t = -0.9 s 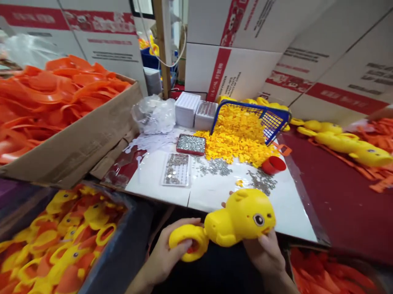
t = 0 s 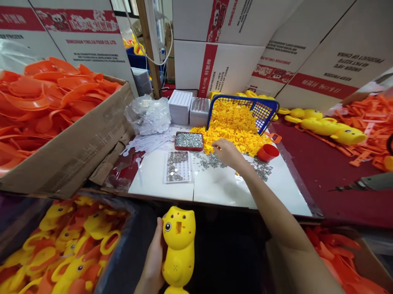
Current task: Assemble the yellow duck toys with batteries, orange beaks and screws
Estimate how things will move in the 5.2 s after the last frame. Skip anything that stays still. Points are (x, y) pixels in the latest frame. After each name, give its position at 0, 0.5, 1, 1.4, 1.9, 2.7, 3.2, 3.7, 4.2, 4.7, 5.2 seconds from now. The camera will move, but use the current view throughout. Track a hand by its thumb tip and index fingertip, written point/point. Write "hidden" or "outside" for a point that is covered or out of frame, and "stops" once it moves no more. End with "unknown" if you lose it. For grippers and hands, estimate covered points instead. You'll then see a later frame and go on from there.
yellow duck toy body with loop handle: (179, 254) (167, 261) (174, 255) (178, 255) (178, 256) (171, 264) (171, 255) (186, 258) (192, 262) (193, 260) (192, 257)
silver button batteries: hidden hidden hidden hidden hidden hidden (179, 177) hidden hidden hidden (208, 221)
left hand: (166, 216)/(178, 214) (153, 224)/(178, 216) (168, 221)/(182, 219) (173, 219)/(185, 220) (172, 220)/(184, 222) (167, 221)/(182, 222) (164, 215)/(176, 217) (180, 213)/(186, 208) (188, 216)/(185, 209) (189, 218)/(184, 209) (190, 215)/(191, 211)
right hand: (213, 148)/(208, 151) (184, 161)/(179, 164) (181, 162)/(174, 166) (180, 160)/(176, 165) (183, 160)/(179, 167) (179, 159)/(174, 157) (180, 179)/(175, 180) (201, 220)/(193, 217) (209, 223)/(204, 219) (209, 224)/(205, 215) (210, 225)/(209, 223)

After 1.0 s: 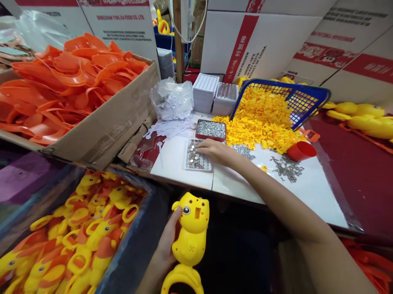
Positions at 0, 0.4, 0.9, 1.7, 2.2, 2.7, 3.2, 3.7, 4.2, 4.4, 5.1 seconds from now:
yellow duck toy body with loop handle: (190, 238) (193, 239) (193, 240) (186, 245) (187, 237) (202, 243) (208, 248) (209, 246) (209, 244) (209, 243) (214, 245)
silver button batteries: hidden hidden hidden hidden (202, 166) hidden hidden hidden (228, 214) (229, 215) (230, 221)
left hand: (185, 206)/(198, 207) (190, 205)/(201, 208) (188, 206)/(199, 210) (184, 207)/(197, 210) (182, 200)/(192, 204) (199, 201)/(202, 197) (207, 206)/(201, 198) (207, 207)/(201, 198) (209, 205)/(207, 201) (210, 204)/(206, 198) (217, 210)/(205, 197)
right hand: (201, 152)/(194, 155) (200, 150)/(195, 154) (204, 150)/(198, 156) (200, 149)/(194, 147) (202, 168)/(197, 168) (222, 211)/(216, 207) (228, 216)/(226, 212) (228, 217)/(227, 208) (230, 218)/(230, 216) (231, 219)/(230, 217) (231, 223)/(228, 222)

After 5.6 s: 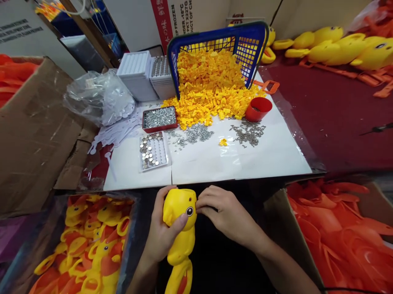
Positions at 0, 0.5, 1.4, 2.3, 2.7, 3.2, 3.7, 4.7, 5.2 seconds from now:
yellow duck toy body with loop handle: (181, 236) (191, 240) (204, 180) (204, 176) (204, 177) (203, 178) (209, 180) (211, 186) (214, 190)
small yellow battery cover: (223, 142) (223, 142) (223, 142) (225, 151) (215, 148) (213, 151) (213, 155) hidden hidden
small dark screw: hidden hidden hidden hidden hidden hidden hidden (233, 156) (217, 166)
left hand: (186, 211)/(174, 191) (182, 220)/(178, 187) (182, 154)/(183, 174) (186, 147)/(185, 168) (190, 146)/(187, 169) (193, 146)/(190, 167) (208, 163)/(215, 155) (212, 160)/(213, 158) (213, 165)/(219, 166)
right hand: (198, 205)/(194, 215) (201, 210)/(190, 185) (224, 149)/(218, 141) (224, 152)/(223, 149) (221, 156)/(214, 152) (215, 171)/(207, 153) (234, 141)/(229, 142) (236, 153)/(233, 155) (219, 167)/(214, 167)

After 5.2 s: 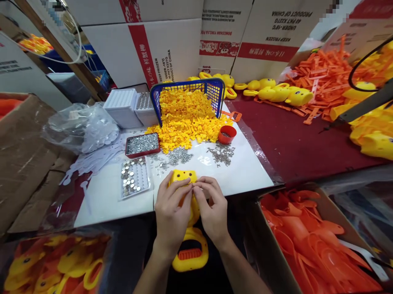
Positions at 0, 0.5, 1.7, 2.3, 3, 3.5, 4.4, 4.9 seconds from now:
yellow duck toy body with loop handle: (191, 210) (191, 211) (216, 211) (216, 210) (216, 208) (217, 208) (215, 205) (211, 207)
gray-green electric screwdriver: (368, 105) (368, 117) hidden hidden hidden (275, 162) outside (329, 158)
small dark screw: (193, 186) hidden (226, 185) (225, 186) hidden hidden hidden hidden
left hand: (190, 186)/(194, 187) (192, 181)/(195, 182) (222, 185)/(224, 186) (223, 185)/(224, 184) (225, 184)/(223, 176) (224, 187)/(221, 175) (218, 185)/(201, 163) (224, 196)/(208, 171)
right hand: (195, 187)/(191, 187) (369, 124)/(320, 128) (272, 159)/(272, 155) (259, 162)/(265, 157) (243, 164)/(254, 163) (227, 167)/(231, 163) (345, 135)/(386, 136) unknown

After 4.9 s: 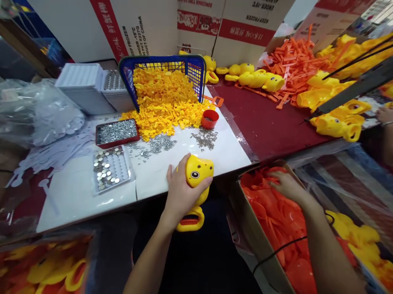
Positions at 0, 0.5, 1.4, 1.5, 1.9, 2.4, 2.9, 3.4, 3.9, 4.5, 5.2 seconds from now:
yellow duck toy body with loop handle: (196, 189) (191, 209) (172, 238) (170, 238) (163, 237) (168, 225) (145, 242) (141, 240) (131, 211) (178, 177) (178, 190)
orange lower beak piece: hidden hidden (197, 217) (194, 216) (182, 221) (187, 207) (189, 217) (174, 227) (135, 185) (191, 142) (166, 148)
left hand: (208, 178)/(192, 156) (204, 205)/(188, 174) (188, 224)/(180, 194) (187, 227)/(180, 195) (179, 229)/(175, 196) (188, 224)/(176, 194) (165, 241)/(170, 248) (155, 251)/(153, 256) (117, 229)/(100, 195) unknown

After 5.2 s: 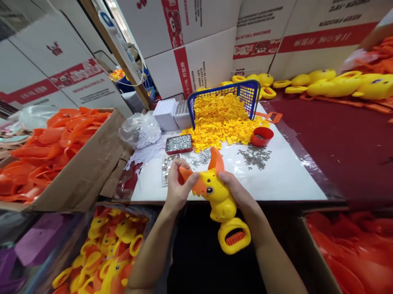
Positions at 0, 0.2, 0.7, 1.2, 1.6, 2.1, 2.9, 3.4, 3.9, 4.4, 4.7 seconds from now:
yellow duck toy body with loop handle: (221, 203) (222, 203) (220, 206) (218, 207) (218, 210) (229, 203) (246, 174) stops
gray-green electric screwdriver: outside outside outside outside outside outside (392, 146) (366, 153) outside outside outside
orange lower beak piece: (216, 161) (216, 161) (214, 167) (219, 178) (224, 180) (290, 180) (277, 159) stops
orange upper beak piece: (191, 179) (196, 174) (197, 176) (194, 183) (196, 186) (309, 217) (290, 177) stops
left hand: (197, 170)/(185, 173) (206, 167)/(188, 169) (203, 176)/(192, 171) (211, 204)/(193, 170) (216, 207)/(201, 178) (270, 218)/(293, 198) (215, 159)/(214, 154) (207, 160)/(211, 161) (208, 154)/(212, 159) (204, 150)/(207, 151) (208, 150)/(210, 152)
right hand: (215, 170)/(206, 177) (214, 172)/(205, 178) (212, 180)/(203, 179) (217, 199)/(204, 183) (224, 203)/(208, 185) unknown

